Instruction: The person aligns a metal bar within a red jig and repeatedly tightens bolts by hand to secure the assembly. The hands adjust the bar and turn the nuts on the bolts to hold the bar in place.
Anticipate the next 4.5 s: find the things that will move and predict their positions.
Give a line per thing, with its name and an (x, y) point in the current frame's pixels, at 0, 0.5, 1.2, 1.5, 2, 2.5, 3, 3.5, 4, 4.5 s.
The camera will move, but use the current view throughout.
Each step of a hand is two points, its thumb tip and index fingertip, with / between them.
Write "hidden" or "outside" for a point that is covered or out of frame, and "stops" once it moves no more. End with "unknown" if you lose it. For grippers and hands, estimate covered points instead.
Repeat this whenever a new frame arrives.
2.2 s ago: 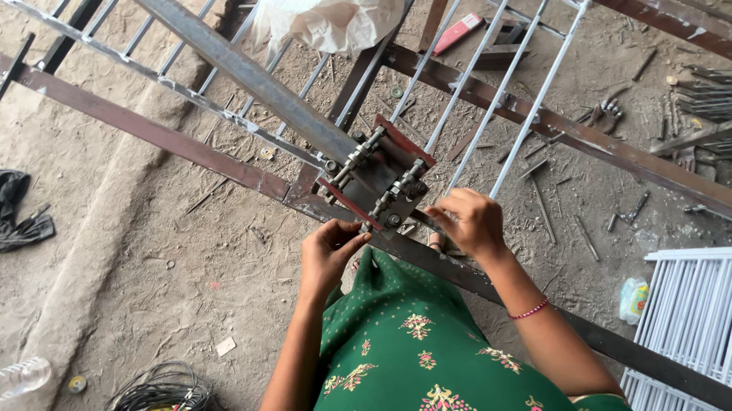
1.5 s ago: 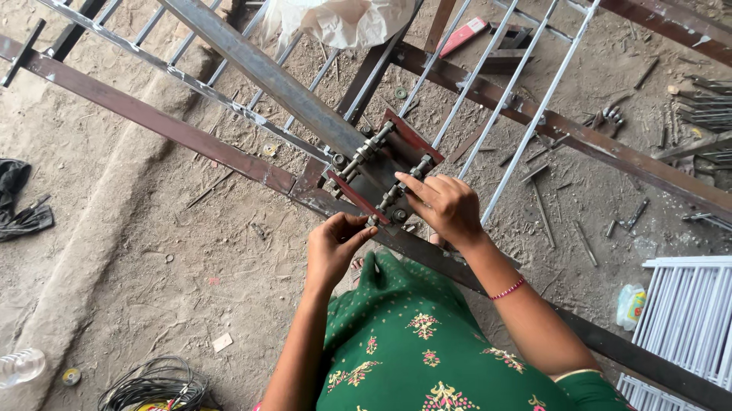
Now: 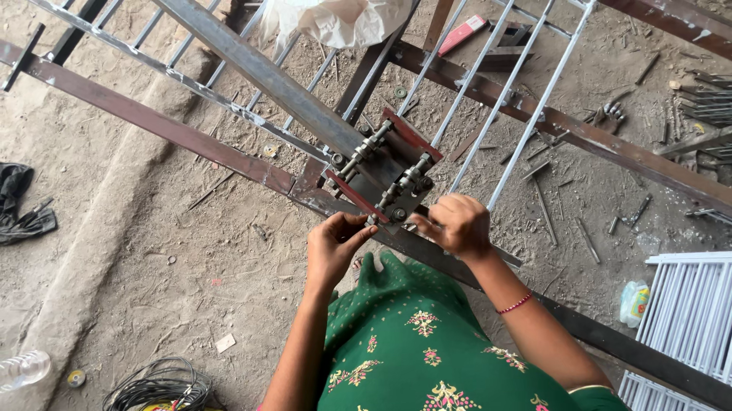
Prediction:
right hand: (410, 218)/(440, 224) (418, 201)/(422, 200) (416, 194)/(405, 168) (431, 208)/(425, 210) (426, 202)/(415, 189) (422, 208)/(410, 189) (421, 205)/(414, 183) (404, 201)/(398, 203) stops

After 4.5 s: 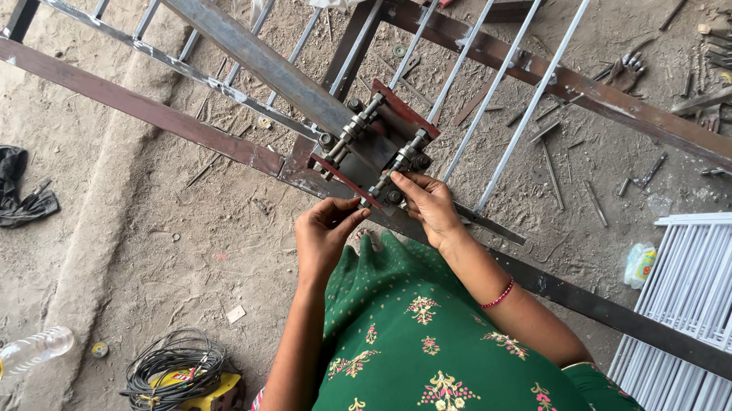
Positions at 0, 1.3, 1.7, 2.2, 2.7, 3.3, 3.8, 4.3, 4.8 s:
right hand: (399, 179)/(392, 181) (419, 186)/(414, 164) (411, 166)/(398, 144) (416, 171)/(398, 148) (413, 179)/(391, 152) (411, 171)/(385, 147) (421, 170)/(401, 137) (416, 180)/(391, 151) (419, 185)/(394, 152)

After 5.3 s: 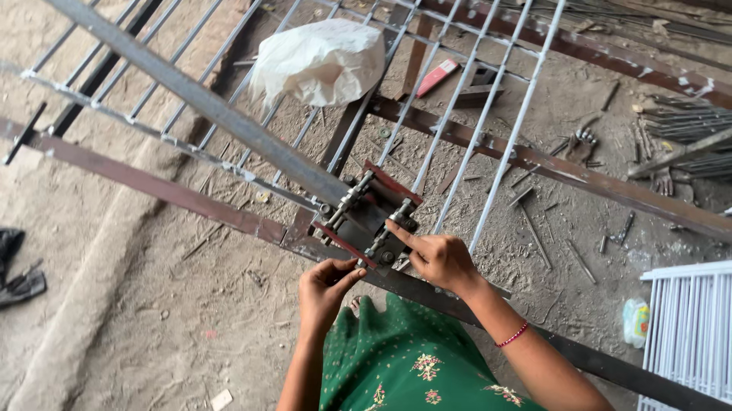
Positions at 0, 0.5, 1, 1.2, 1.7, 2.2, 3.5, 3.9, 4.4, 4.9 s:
right hand: (416, 247)/(389, 220) (414, 243)/(388, 218) (410, 243)/(386, 219) (404, 241)/(376, 218) (408, 243)/(380, 218) (403, 243)/(378, 218) (400, 235)/(385, 225) (397, 236)/(389, 217) (399, 234)/(391, 229) (390, 229)/(383, 226)

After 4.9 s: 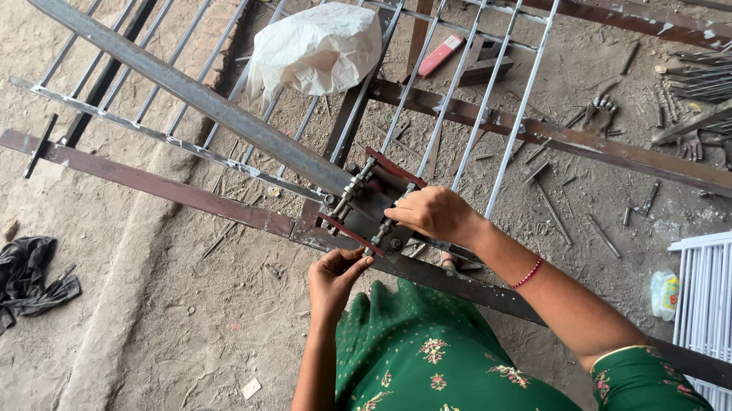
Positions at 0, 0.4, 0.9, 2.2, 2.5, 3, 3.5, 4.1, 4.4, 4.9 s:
right hand: (397, 215)/(389, 212) (395, 225)/(393, 213) (399, 228)/(387, 204) (411, 230)/(407, 211) (400, 226)/(391, 213) (401, 222)/(387, 212) (400, 218)/(397, 213) (392, 224)/(391, 216) (397, 229)/(382, 211) (410, 223)/(403, 204)

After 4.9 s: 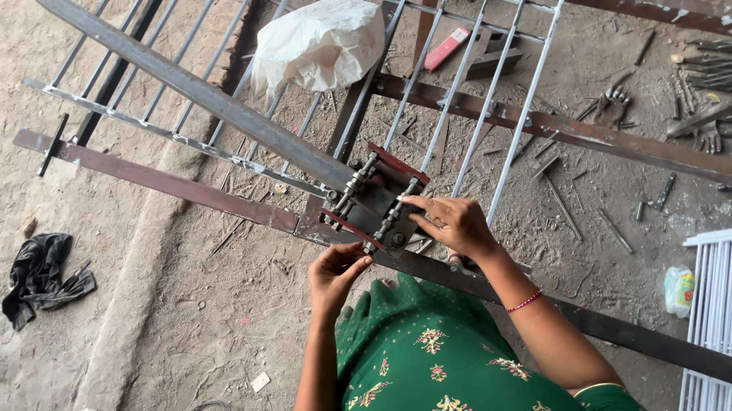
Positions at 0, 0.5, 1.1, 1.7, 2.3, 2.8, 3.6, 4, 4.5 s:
long steel bolt: (391, 215) (391, 214) (394, 213) (392, 215) (390, 219) (391, 218) (391, 220) (387, 225) (382, 235)
steel hex nut: (393, 212) (394, 212) (394, 212) (393, 213) (392, 217) (391, 215) (390, 218) (387, 223) (385, 230)
left hand: (367, 259)/(361, 246) (370, 257)/(362, 257) (369, 257)/(365, 251) (370, 260)/(363, 254) (368, 262)/(362, 256) (369, 260)/(363, 253) (367, 264)/(362, 258) (362, 270)/(355, 266) (356, 281)/(349, 275)
right hand: (413, 218)/(406, 200) (415, 225)/(415, 205) (411, 226)/(412, 204) (404, 221)/(402, 220) (403, 225)/(403, 224) (406, 220)/(421, 235) (421, 230)/(404, 233) (402, 242)/(395, 240) (404, 242)/(394, 239)

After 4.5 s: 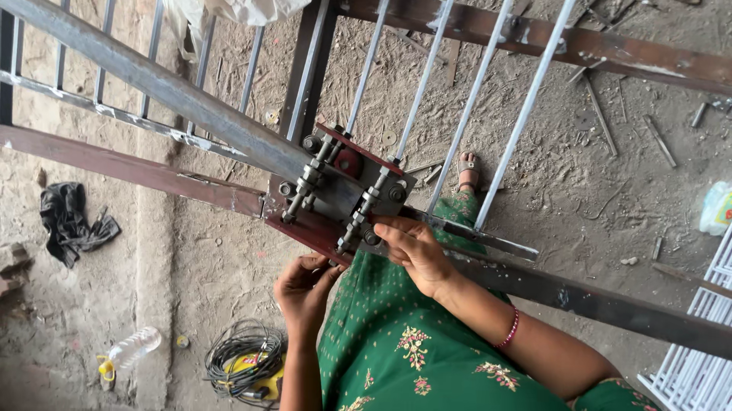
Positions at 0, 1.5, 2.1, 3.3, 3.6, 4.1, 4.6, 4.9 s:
long steel bolt: (361, 212) (369, 208) (372, 202) (365, 199) (367, 201) (371, 205) (371, 200) (368, 198)
steel hex nut: (359, 217) (360, 219) (364, 214) (363, 204) (365, 204) (356, 216) (364, 206) (364, 202)
left hand: (334, 268)/(326, 262) (341, 262)/(334, 256) (348, 254)/(343, 244) (341, 252)/(334, 244) (345, 252)/(336, 246) (347, 255)/(341, 245) (346, 252)/(340, 245) (344, 249)/(339, 239)
right hand: (382, 232)/(371, 225) (369, 222)/(373, 216) (391, 207)/(399, 218) (378, 206)/(388, 221) (384, 209)/(383, 209) (377, 244)/(373, 195) (403, 239)/(406, 240) (402, 208)/(382, 176)

